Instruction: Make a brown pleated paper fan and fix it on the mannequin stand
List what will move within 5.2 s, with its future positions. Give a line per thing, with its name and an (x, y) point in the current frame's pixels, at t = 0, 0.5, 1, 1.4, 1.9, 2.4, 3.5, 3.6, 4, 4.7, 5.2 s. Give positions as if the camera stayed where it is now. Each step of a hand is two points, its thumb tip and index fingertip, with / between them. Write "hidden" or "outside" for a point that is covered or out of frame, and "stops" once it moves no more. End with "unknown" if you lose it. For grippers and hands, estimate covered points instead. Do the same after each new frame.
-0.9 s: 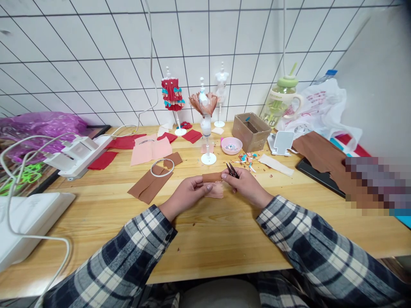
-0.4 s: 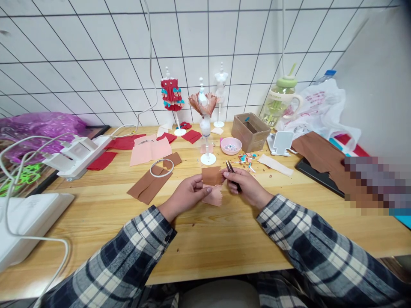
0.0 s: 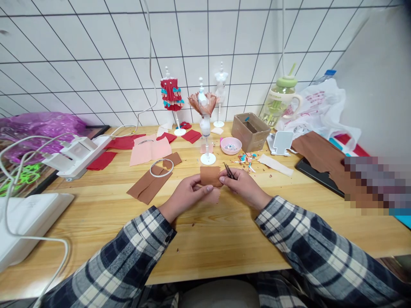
brown and pink zigzag-edged paper pieces: (211, 181) (206, 183) (206, 186) (206, 187) (206, 187) (205, 189) (207, 191) (207, 191) (204, 187) (206, 187) (203, 184)
small black thread snips: (230, 173) (222, 182) (221, 183) (220, 183) (219, 183) (221, 184) (220, 190) (220, 190) (221, 187) (226, 181) (232, 172)
left hand: (215, 188)/(217, 178) (211, 180)/(212, 176) (212, 182)/(213, 177) (212, 182)/(213, 178) (212, 183)/(214, 179) (211, 183)/(211, 182) (213, 188)/(216, 183) (213, 188)/(216, 183) (209, 183)/(211, 181) (210, 184)/(211, 182) (209, 182)/(210, 179)
right hand: (218, 179)/(219, 178) (222, 174)/(222, 189) (219, 177)/(224, 193) (218, 178)/(225, 193) (218, 178)/(225, 192) (219, 177)/(226, 193) (216, 183)/(227, 197) (216, 183)/(228, 197) (218, 179)/(227, 196) (215, 188)/(217, 189) (221, 177)/(219, 182)

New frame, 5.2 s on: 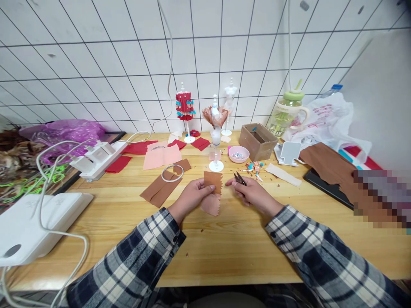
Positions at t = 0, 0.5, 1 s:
small black thread snips: (240, 180) (249, 172) (238, 183)
right hand: (230, 184)/(227, 189) (238, 173)/(232, 172) (227, 187)/(225, 186)

